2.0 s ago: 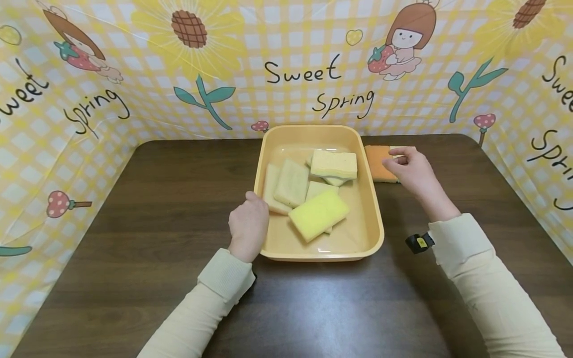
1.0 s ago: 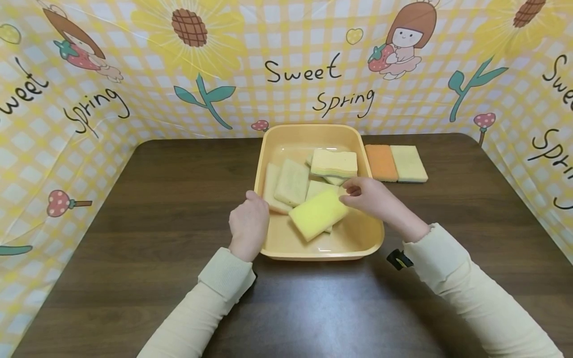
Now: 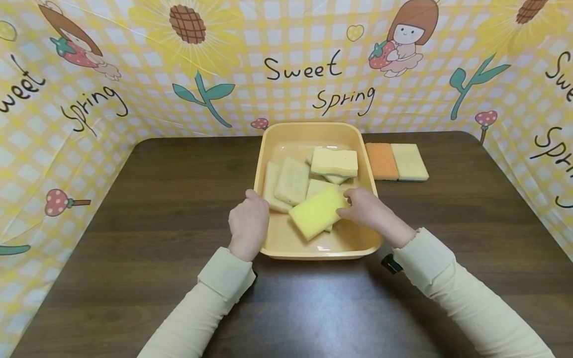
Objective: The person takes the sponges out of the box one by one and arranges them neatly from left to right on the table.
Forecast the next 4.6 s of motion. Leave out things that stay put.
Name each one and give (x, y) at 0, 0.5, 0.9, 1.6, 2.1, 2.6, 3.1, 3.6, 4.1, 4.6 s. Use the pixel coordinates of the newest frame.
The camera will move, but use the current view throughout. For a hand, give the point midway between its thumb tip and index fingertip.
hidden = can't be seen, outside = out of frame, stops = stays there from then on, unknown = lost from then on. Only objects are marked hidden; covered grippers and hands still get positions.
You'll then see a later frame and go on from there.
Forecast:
bright yellow sponge: (319, 213) (318, 213) (316, 212) (316, 209) (318, 208) (318, 209) (318, 209) (320, 204) (329, 198) (351, 186)
right hand: (333, 209) (331, 204) (329, 204) (329, 197) (329, 196) (330, 195) (330, 195) (335, 192) (344, 185) (366, 170)

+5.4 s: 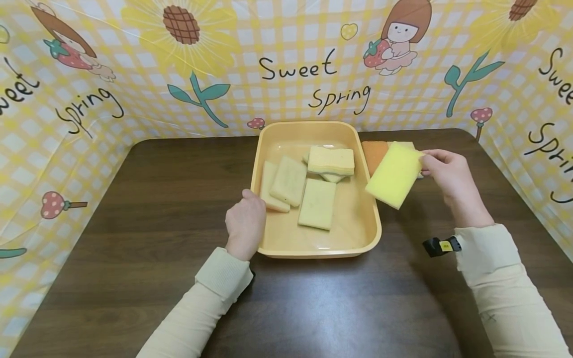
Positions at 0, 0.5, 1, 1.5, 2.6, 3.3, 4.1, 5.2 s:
bright yellow sponge: (395, 175) (400, 189) (392, 200) stops
right hand: (408, 156) (408, 166) (393, 179) (388, 182) (385, 179) (387, 171) (351, 163) (321, 194)

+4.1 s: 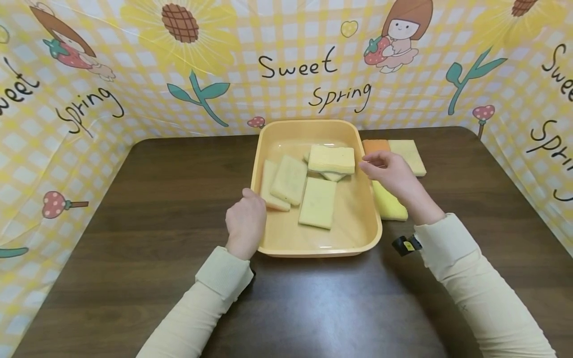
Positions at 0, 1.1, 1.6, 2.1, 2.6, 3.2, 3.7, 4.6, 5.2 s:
right hand: (351, 162) (322, 193) (322, 201) (322, 207) (321, 209) (324, 209) (326, 208) (322, 200) (321, 196)

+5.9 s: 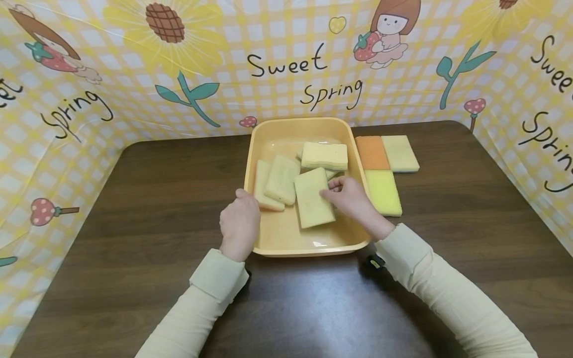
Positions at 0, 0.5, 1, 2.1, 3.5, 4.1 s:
pale yellow sponge with green backing: (314, 198) (318, 194) (340, 184) (401, 176) (414, 190) (412, 192)
right hand: (315, 190) (321, 185) (344, 174) (404, 168) (416, 185) (415, 186)

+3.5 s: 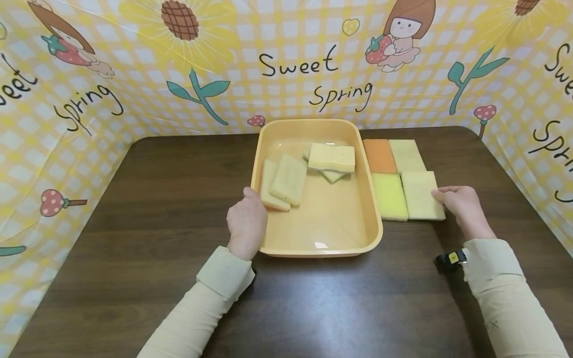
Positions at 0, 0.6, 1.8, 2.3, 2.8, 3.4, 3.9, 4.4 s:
right hand: (422, 190) (422, 191) (420, 191) (420, 193) (420, 192) (420, 188) (416, 169) (378, 153)

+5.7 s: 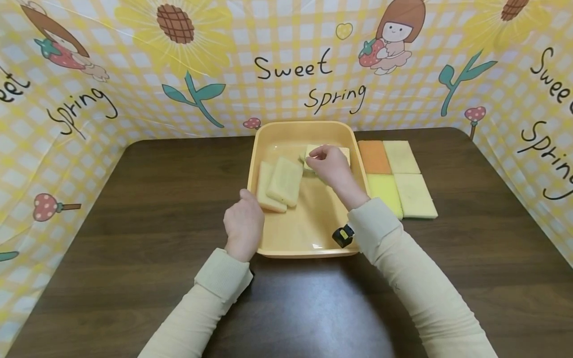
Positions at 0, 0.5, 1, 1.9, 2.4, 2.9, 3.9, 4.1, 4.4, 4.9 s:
right hand: (299, 158) (287, 169) (291, 180) (288, 187) (284, 190) (283, 188) (282, 183) (283, 183) (283, 181) (284, 178)

